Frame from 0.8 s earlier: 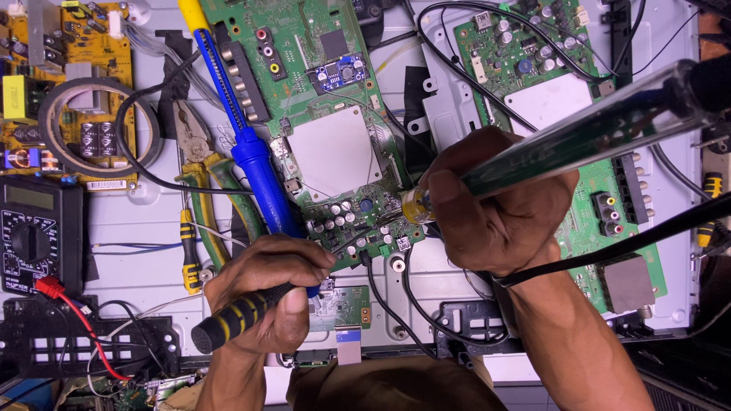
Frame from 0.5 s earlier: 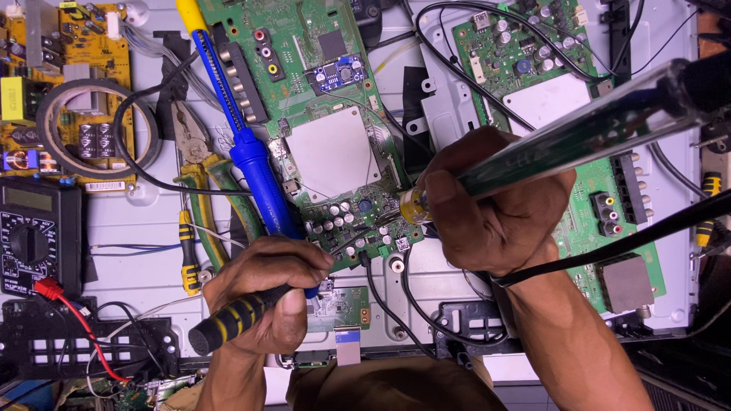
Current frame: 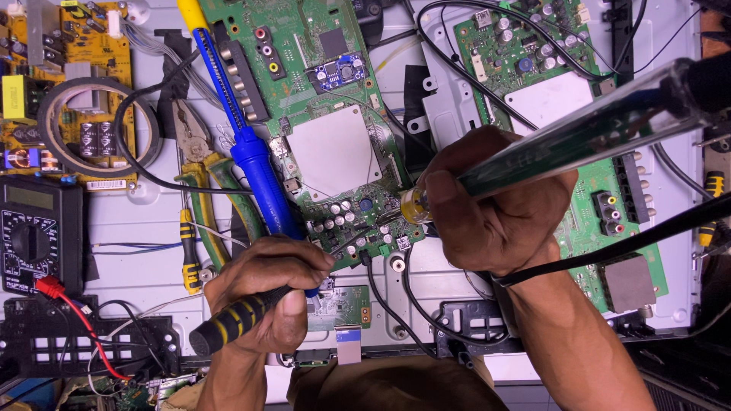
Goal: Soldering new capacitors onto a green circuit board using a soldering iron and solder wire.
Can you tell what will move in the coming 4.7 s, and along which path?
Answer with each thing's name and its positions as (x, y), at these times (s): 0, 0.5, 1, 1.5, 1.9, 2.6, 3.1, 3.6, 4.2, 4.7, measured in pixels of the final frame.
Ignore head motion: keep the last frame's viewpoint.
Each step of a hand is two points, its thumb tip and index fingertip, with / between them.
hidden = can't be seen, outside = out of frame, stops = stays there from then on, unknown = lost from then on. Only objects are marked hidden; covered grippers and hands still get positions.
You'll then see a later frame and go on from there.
soldering iron with clear handle: (565, 144) (562, 145) (562, 150) (565, 150) (560, 156) (561, 155) (542, 188) (545, 191) (542, 195) (542, 203)
black and yellow screwdriver: (252, 307) (256, 308) (266, 305) (275, 299) (266, 306) (260, 305) stops
left hand: (297, 287)/(313, 280) (300, 286)/(314, 281) (310, 285)/(323, 273) (312, 288)/(328, 270) (309, 287)/(323, 275) stops
right hand: (440, 172)/(443, 197) (436, 175)/(442, 203) (434, 178)/(439, 199) (439, 178)/(436, 203) (434, 181)/(441, 205) (432, 184)/(445, 208) (416, 199)/(430, 217) (413, 203)/(427, 217) stops

